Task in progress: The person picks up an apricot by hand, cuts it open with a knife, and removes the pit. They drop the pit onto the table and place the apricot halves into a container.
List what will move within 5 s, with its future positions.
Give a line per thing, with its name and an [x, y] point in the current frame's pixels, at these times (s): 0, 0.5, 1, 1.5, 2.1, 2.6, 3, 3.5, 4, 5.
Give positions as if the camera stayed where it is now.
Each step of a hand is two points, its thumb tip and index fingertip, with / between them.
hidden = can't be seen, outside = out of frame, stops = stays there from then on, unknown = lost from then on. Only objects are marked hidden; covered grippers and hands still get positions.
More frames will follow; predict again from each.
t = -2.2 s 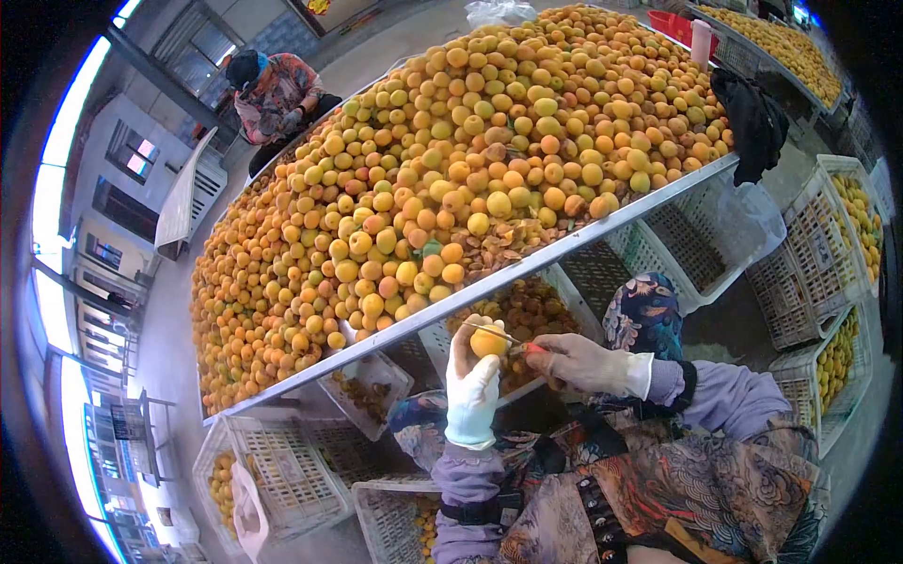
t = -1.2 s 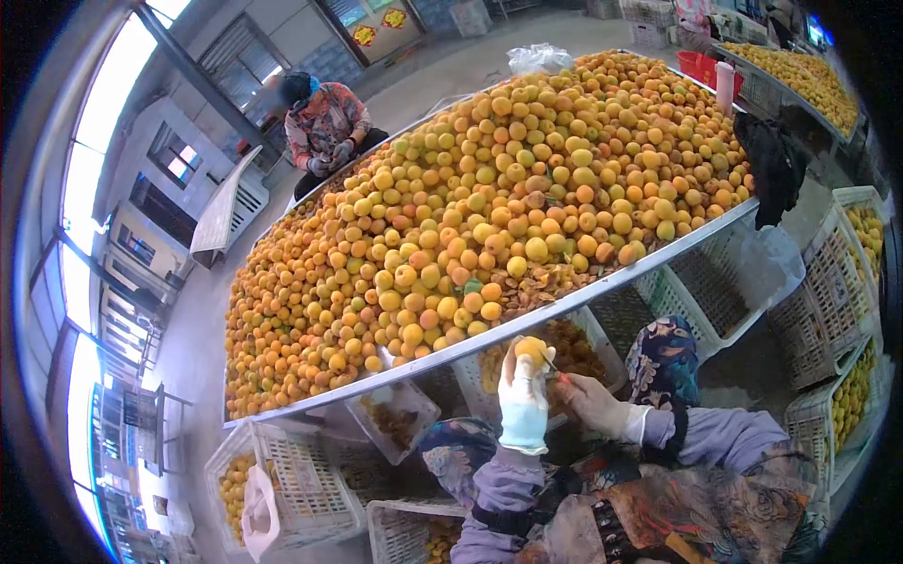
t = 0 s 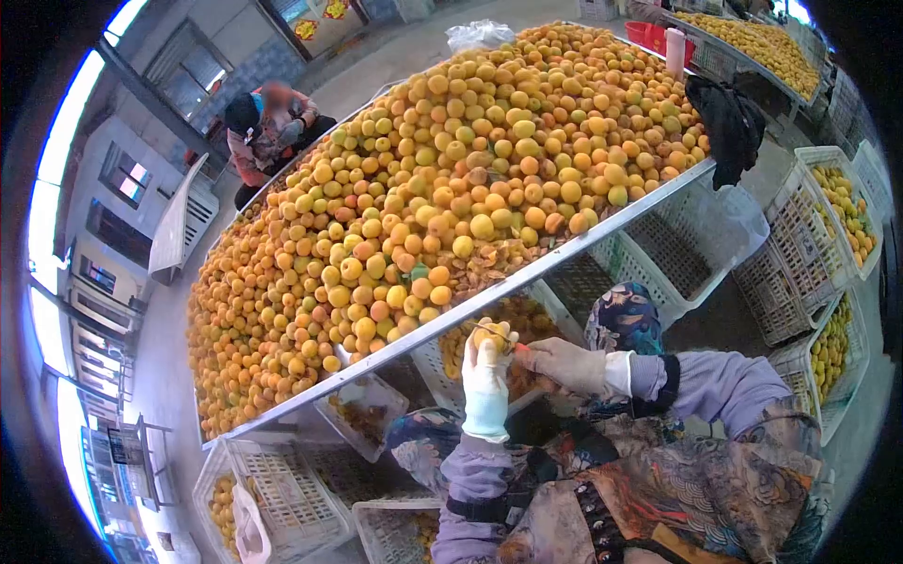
red-handled pitting knife: [515, 345] [520, 345] [525, 364] [533, 333] [526, 321] [515, 307] [518, 271] [524, 295] [536, 278] [523, 188]
yellow apricot: [490, 337] [496, 335] [494, 338] [484, 341] [504, 343] [470, 360] [496, 373] [523, 380] [534, 381] [494, 299]
left hand: [476, 342]/[493, 324] [482, 334]/[504, 326] [501, 329]/[501, 329] [479, 337]/[487, 329] [503, 345]/[504, 334] [436, 354]/[473, 341] [454, 354]/[502, 348] [482, 353]/[531, 355] [501, 350]/[534, 357] [494, 285]/[497, 279]
right hand: [516, 354]/[526, 374] [520, 356]/[523, 382] [525, 349]/[528, 384] [534, 347]/[536, 376] [513, 335]/[513, 338] [514, 326]/[514, 316] [505, 300]/[495, 311] [491, 321]/[503, 339] [511, 295]/[527, 316] [499, 195]/[506, 219]

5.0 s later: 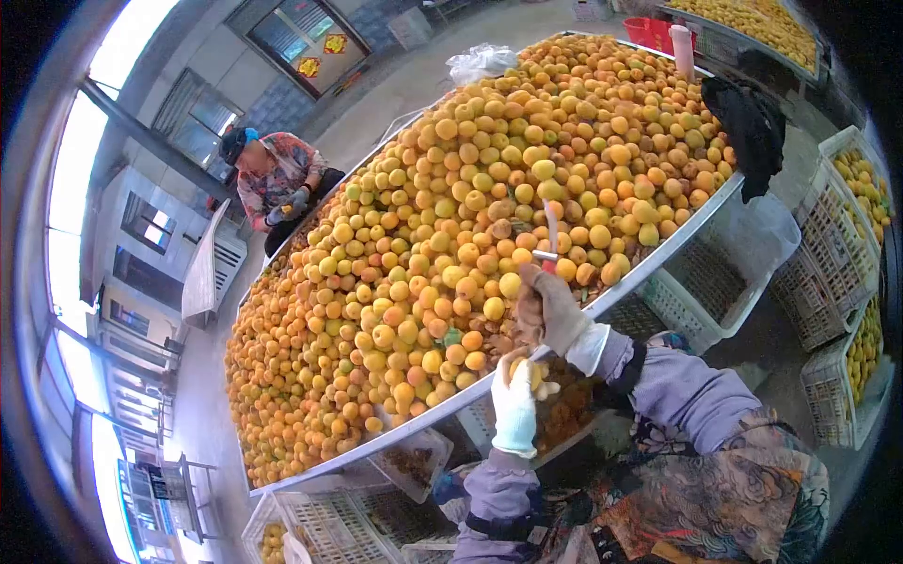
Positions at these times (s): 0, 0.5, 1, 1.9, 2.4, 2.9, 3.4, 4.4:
red-handled pitting knife: [549, 258] [553, 249] [519, 331] [539, 424] [548, 428] [552, 428] [556, 427] [564, 432]
yellow apricot: [528, 374] [531, 397] hidden hidden hidden hidden hidden hidden
orange apricot: hidden hidden hidden [508, 427] [521, 423] [528, 419] [536, 416] [540, 402]
left hand: [527, 362]/[530, 351] [542, 395]/[530, 383] [412, 395]/[386, 389] [498, 447]/[501, 405] [503, 442]/[521, 405] [520, 426]/[530, 406] [519, 420]/[549, 403] [521, 404]/[549, 396]
right hand: [524, 268]/[534, 295] [536, 264]/[535, 285] [517, 348]/[519, 344] [546, 433]/[551, 442] [549, 441]/[544, 447] [549, 435]/[543, 434] [556, 433]/[546, 431] [564, 421]/[564, 456]

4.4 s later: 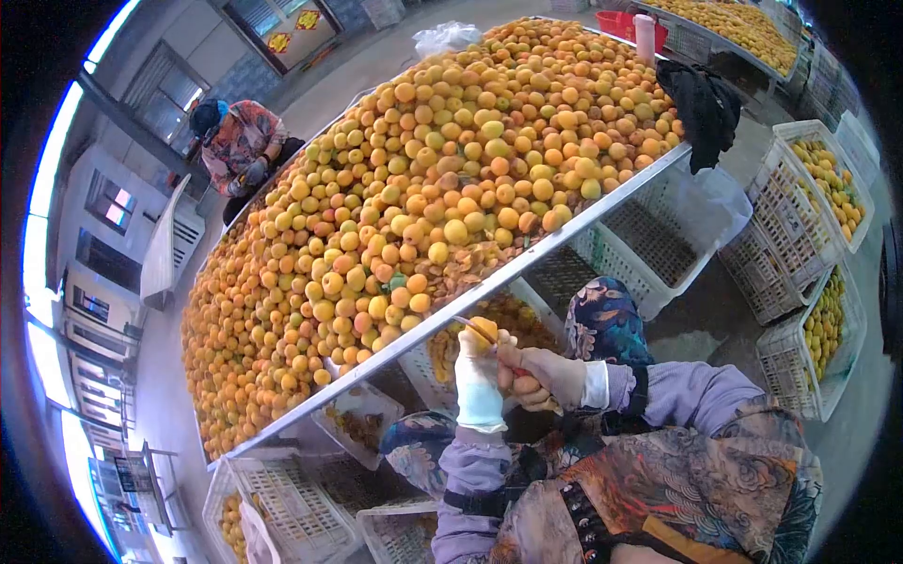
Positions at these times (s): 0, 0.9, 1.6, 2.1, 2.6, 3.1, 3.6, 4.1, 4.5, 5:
red-handled pitting knife: [505, 360] [497, 312] [464, 328] [476, 305] [500, 267] [516, 296] [524, 274] [527, 269] [542, 212] [544, 217]
orange apricot: [481, 333] [480, 342] [470, 350] [453, 368] [483, 374] [502, 364] [503, 367] [507, 358] [442, 311] [395, 280]
left hand: [462, 333]/[491, 328] [495, 344]/[474, 329] [458, 345]/[478, 331] [421, 365]/[462, 348] [448, 365]/[487, 356] [480, 361]/[500, 351] [491, 360]/[503, 358] [486, 352]/[507, 352] [443, 304]/[448, 303] [401, 262]/[403, 269]
right hand: [505, 348]/[507, 384] [481, 325]/[479, 326] [461, 344]/[470, 332] [473, 316]/[477, 309] [477, 287]/[477, 305] [481, 296]/[490, 321] [499, 280]/[517, 305] [501, 278]/[508, 300] [518, 215]/[523, 242] [528, 221]/[533, 243]

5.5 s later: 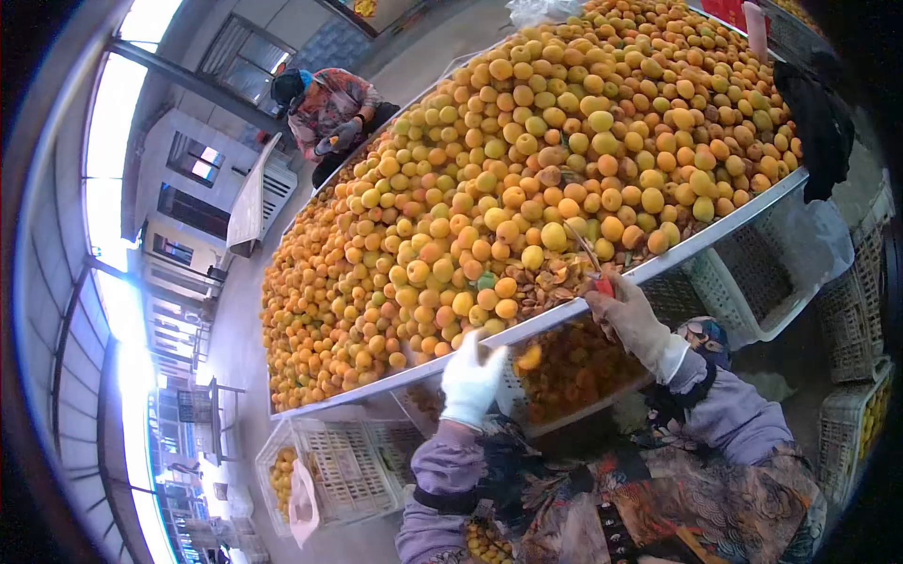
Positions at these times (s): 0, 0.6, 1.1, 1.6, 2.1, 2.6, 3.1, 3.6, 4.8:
red-handled pitting knife: [600, 279] [574, 301] [549, 332] [555, 387] [560, 391] [566, 393] [560, 387] [565, 401] [568, 395]
yellow-orange apricot: hidden [416, 272] [470, 342] [519, 382] [520, 384] [531, 382] [535, 386] [546, 381] [553, 379]
left hand: [502, 348]/[486, 334] [428, 275]/[400, 259] [458, 358]/[456, 328] [509, 399]/[514, 360] [506, 399]/[520, 363] [517, 393]/[531, 365] [516, 390]/[544, 381] [533, 391]/[552, 367] [531, 374]/[562, 369]
right hand: [588, 293]/[588, 292] [571, 313]/[565, 307] [556, 341]/[549, 351] [561, 399]/[561, 408] [559, 402]/[562, 410] [559, 404]/[561, 409] [556, 402]/[552, 393] [562, 402]/[560, 403] [566, 405]/[563, 420]

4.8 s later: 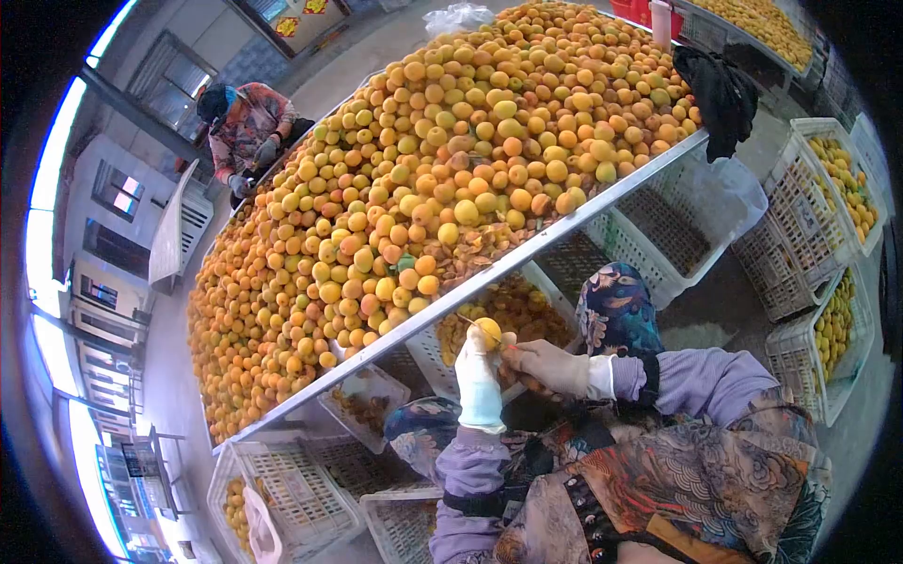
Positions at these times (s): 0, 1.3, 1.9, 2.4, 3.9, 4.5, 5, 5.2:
red-handled pitting knife: [504, 348] [490, 303] [487, 312] [491, 319] [519, 286] [527, 255] [497, 190] [506, 163]
yellow-orange apricot: [485, 334] [468, 357] [476, 356] [496, 371] [518, 362] [518, 351] [471, 277] [430, 262]
left hand: [463, 330]/[492, 325] [450, 356]/[470, 335] [471, 359]/[472, 341] [480, 360]/[489, 340] [487, 348]/[524, 346] [499, 330]/[518, 338] [449, 265]/[469, 263] [440, 246]/[439, 248]
right hand: [504, 357]/[505, 376] [483, 322]/[487, 334] [483, 333]/[482, 333] [492, 344]/[490, 339] [487, 310]/[495, 323] [506, 262]/[509, 284] [475, 192]/[475, 210] [484, 164]/[482, 188]

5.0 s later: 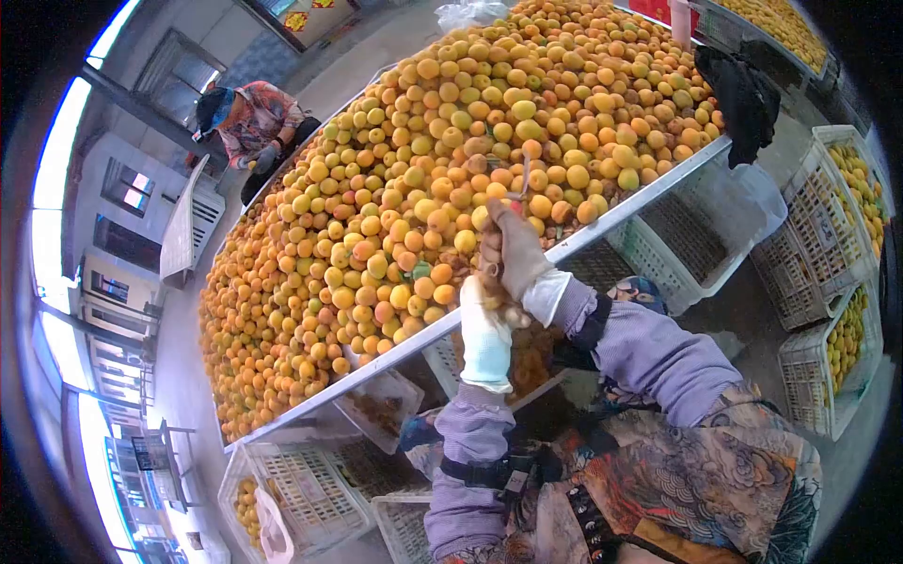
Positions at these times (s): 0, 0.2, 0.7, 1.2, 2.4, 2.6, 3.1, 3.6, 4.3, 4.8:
red-handled pitting knife: [518, 202] [528, 174] [533, 206] [507, 247] [488, 287] [493, 320] [523, 361] [527, 369] stops
yellow-orange apricot: [490, 293] [447, 275] [437, 288] [481, 356] hidden hidden hidden hidden hidden hidden
yellow apricot: hidden hidden hidden hidden [371, 295] [448, 318] [486, 348] [489, 359] stops
left hand: [467, 281]/[487, 277] [457, 260]/[456, 260] [452, 277]/[446, 278] [485, 356]/[475, 337] [372, 307]/[370, 292] [430, 335]/[430, 301] [493, 363]/[474, 328] [495, 372]/[484, 341] [493, 365]/[485, 338] [472, 366]/[491, 343]
right hand: [495, 203]/[494, 223] [505, 175]/[502, 200] [514, 215]/[516, 224] [500, 264]/[502, 248] [485, 292]/[483, 295] [496, 327]/[496, 339] [528, 371]/[531, 379] [531, 380]/[534, 383] [526, 378]/[529, 392] [527, 385]/[528, 400]

